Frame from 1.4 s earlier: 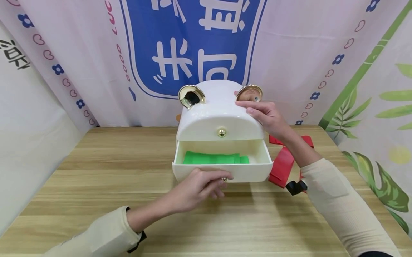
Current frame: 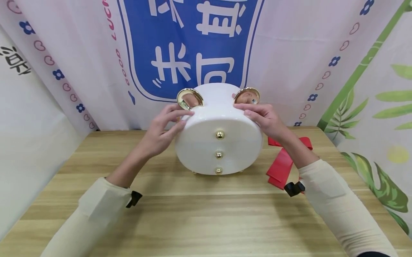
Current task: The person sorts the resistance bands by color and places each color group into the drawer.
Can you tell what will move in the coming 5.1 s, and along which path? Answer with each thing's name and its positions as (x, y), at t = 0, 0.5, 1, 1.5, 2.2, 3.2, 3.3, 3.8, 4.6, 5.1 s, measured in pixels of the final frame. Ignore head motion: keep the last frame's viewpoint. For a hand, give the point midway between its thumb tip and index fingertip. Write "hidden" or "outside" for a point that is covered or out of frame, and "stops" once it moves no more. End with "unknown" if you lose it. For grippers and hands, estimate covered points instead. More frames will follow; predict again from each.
white curved bottom drawer with gold knob: (218, 168) (218, 168) (218, 168) (218, 168) (217, 167) (218, 172) (219, 175) (220, 184) stops
left hand: (183, 117) (195, 110) stops
right hand: (234, 110) (234, 110) (235, 110) (261, 130) (208, 175) (208, 184) (208, 188) (209, 200) (256, 193) (275, 150)

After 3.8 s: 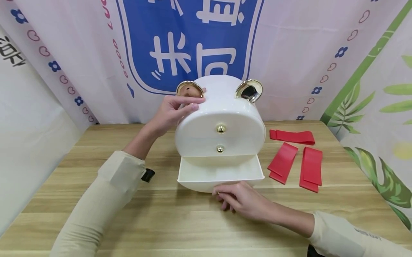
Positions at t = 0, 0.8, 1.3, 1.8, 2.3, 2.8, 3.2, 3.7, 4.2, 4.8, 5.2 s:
red resistance band: (283, 162) (283, 162) (283, 162) (282, 164) (283, 163) (283, 162) (281, 160) (285, 153) (287, 153) (290, 152) (278, 148)
right hand: (209, 196) (258, 189) (277, 145) (279, 144) (283, 146) (281, 144) (281, 141) (283, 140) (288, 141) (291, 136) (283, 134)

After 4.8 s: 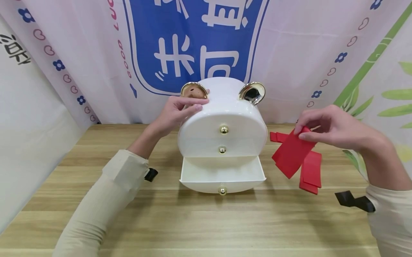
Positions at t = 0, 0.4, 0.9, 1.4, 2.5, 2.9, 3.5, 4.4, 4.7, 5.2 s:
red resistance band: (294, 152) (283, 147) (262, 149) (231, 152) (224, 171) (228, 174) (231, 173) (227, 174) stops
right hand: (292, 138) (285, 136) (263, 140) (225, 144) (219, 167) (232, 171) (239, 169) (282, 152) (295, 148) (304, 153)

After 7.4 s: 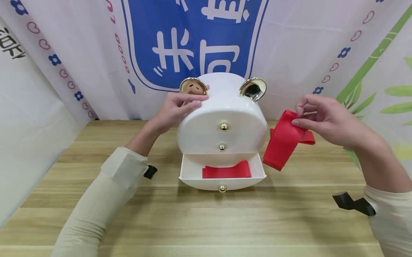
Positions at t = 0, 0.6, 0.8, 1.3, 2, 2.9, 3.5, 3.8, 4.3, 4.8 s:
red resistance band: (283, 141) (266, 145) (253, 145) (222, 148) (206, 165) (227, 169) (229, 171) stops
red resistance band: (307, 138) (307, 138) (307, 138) (307, 138) (307, 138) (307, 138) (307, 138) (307, 138) (307, 138) (290, 136)
right hand: (290, 122) (265, 128) (253, 130) (221, 138) (209, 160) (230, 165) (235, 168) (241, 166) (280, 138) (296, 134)

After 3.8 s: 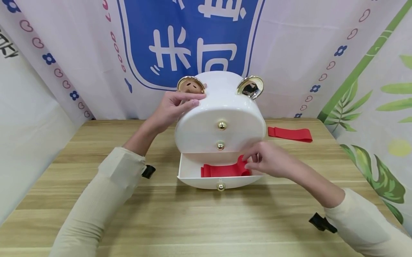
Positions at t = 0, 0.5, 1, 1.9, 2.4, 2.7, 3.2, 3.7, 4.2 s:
red resistance band: (290, 134) (290, 134) (288, 134) (287, 134) (288, 130) (288, 127) (258, 144) (195, 151) (220, 168)
right hand: (239, 165) (278, 136) (293, 133) (294, 127) (288, 118) (289, 116) (256, 132) (195, 147) (221, 165)

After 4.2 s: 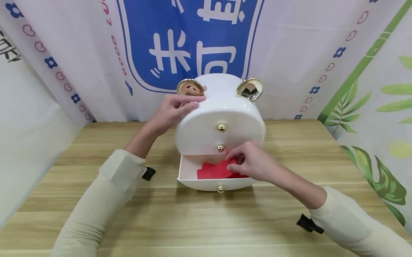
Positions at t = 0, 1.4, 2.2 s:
white curved bottom drawer with gold knob: (221, 178) (220, 179) (218, 161)
red resistance band: (218, 170) (226, 164) (226, 164)
right hand: (221, 167) (211, 194) (210, 171)

